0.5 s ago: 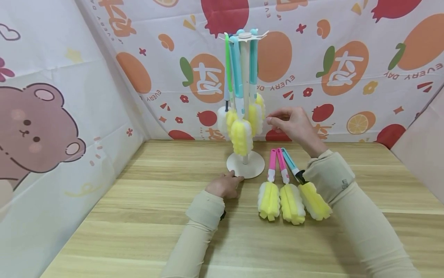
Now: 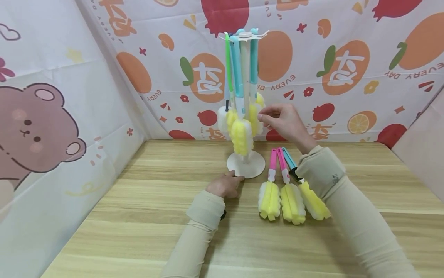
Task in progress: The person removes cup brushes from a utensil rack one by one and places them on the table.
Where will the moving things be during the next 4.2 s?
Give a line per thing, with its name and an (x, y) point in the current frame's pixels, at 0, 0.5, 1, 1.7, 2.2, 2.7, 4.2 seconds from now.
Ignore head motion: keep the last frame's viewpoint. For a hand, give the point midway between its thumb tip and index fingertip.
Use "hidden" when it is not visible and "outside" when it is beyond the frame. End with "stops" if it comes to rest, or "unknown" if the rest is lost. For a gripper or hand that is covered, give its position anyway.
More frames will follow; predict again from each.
right hand: (248, 116) (238, 113) (233, 111) (222, 105) stops

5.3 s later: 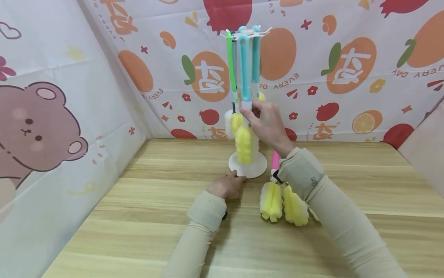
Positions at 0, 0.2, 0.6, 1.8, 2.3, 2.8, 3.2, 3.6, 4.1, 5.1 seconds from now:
sponge cup brush with solid light-blue handle: (246, 106) (247, 108) (251, 111) (265, 116) (269, 117) (273, 117) (275, 118) (278, 118) (283, 119) (296, 129)
right hand: (230, 109) (232, 111) (235, 114) (251, 120) (256, 121) (258, 122) (260, 122) (264, 123) (270, 122) (283, 129)

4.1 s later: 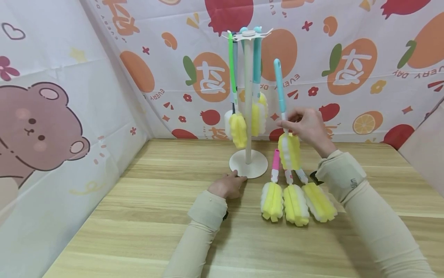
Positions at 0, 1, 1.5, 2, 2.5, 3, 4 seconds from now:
sponge cup brush with solid light-blue handle: (284, 120) (297, 130) (300, 133) (303, 135) (307, 138) (311, 140) (313, 153)
right hand: (271, 123) (283, 130) (286, 132) (289, 135) (294, 138) (297, 139) (299, 151)

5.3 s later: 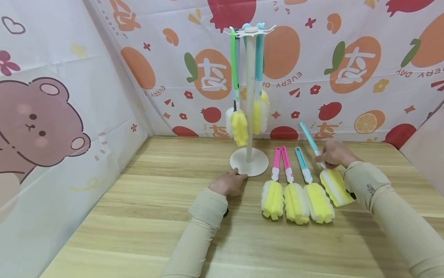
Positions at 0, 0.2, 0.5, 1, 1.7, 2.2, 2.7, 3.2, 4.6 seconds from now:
sponge cup brush with solid light-blue handle: (324, 167) (325, 168) (324, 171) (325, 176) (318, 178) stops
right hand: (308, 163) (310, 165) (309, 167) (310, 171) (307, 171) (305, 169) (303, 156) (298, 144) (289, 122)

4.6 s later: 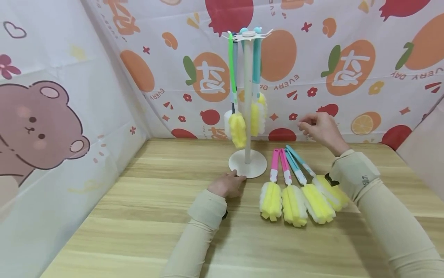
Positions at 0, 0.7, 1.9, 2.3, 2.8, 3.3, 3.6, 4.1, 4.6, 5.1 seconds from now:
right hand: (287, 124) (278, 116) (266, 104) (262, 102) (256, 99) (249, 92) (247, 91) stops

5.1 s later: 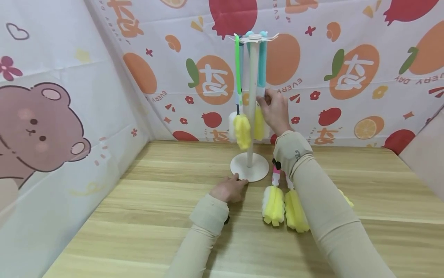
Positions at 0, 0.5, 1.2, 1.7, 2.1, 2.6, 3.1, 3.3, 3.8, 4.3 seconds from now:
sponge cup brush with slotted turquoise handle: (261, 92) (261, 93) (263, 93) (266, 94) (266, 94) (268, 91) (271, 93) (274, 94) (282, 97) (282, 100)
right hand: (247, 94) (248, 94) (249, 96) (251, 96) (252, 96) (254, 91) (257, 95) (260, 97) (267, 100) (269, 103)

